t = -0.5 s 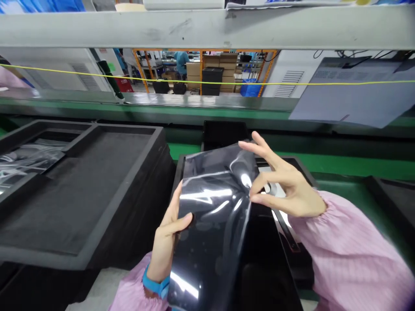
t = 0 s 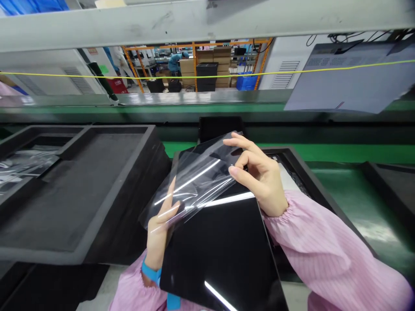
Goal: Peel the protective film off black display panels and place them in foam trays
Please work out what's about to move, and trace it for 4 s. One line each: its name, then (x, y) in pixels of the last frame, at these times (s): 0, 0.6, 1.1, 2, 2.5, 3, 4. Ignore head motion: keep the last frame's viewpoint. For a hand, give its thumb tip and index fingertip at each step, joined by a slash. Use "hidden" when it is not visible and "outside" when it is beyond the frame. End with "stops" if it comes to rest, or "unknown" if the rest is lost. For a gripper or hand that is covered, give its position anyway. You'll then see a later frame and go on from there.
black display panel with film: (217, 233) (218, 230) (231, 227) (227, 208) (226, 205) outside (82, 182)
left hand: (180, 195)/(175, 179) (181, 200)/(182, 190) unknown
right hand: (231, 167)/(241, 179) (231, 167)/(241, 181) (231, 163)/(241, 173) (222, 162)/(232, 165) (236, 167)/(236, 176) (225, 169)/(218, 164) (224, 154)/(227, 144)

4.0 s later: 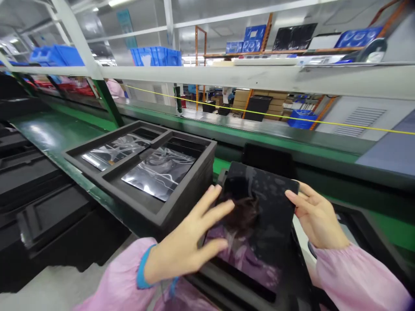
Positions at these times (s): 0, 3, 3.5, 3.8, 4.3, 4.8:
black display panel with film: (256, 229) (293, 210) (290, 222) (286, 228) (280, 249) (270, 260)
left hand: (226, 253)/(232, 207) (246, 247)/(238, 198) (244, 236)/(237, 200) (245, 238)/(232, 199) (243, 232)/(240, 195) (233, 224)/(237, 196)

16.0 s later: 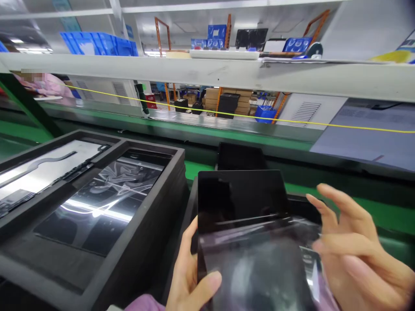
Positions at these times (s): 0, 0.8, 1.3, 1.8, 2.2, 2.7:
black display panel with film: (250, 246) (252, 306) (243, 307) (262, 293) (260, 282) (260, 294)
left hand: (220, 266)/(198, 215) (210, 245)/(211, 217) (209, 250)/(206, 240) unknown
right hand: (340, 243)/(319, 251) (282, 228)/(301, 248) (272, 218)/(285, 235) (268, 213)/(280, 228) (263, 210)/(271, 218) (263, 209)/(271, 219)

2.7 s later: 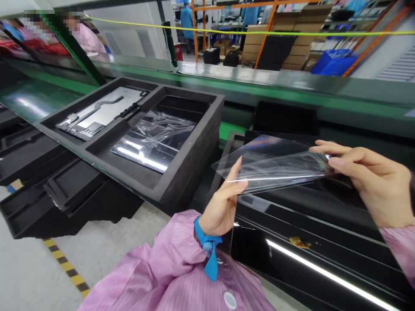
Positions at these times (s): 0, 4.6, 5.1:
black display panel with film: (305, 229) (161, 130) (161, 130)
stack of black foam trays: (139, 143) (139, 143) (166, 143)
left hand: (249, 179)/(243, 157) (127, 178)/(103, 147) (190, 208)/(156, 195)

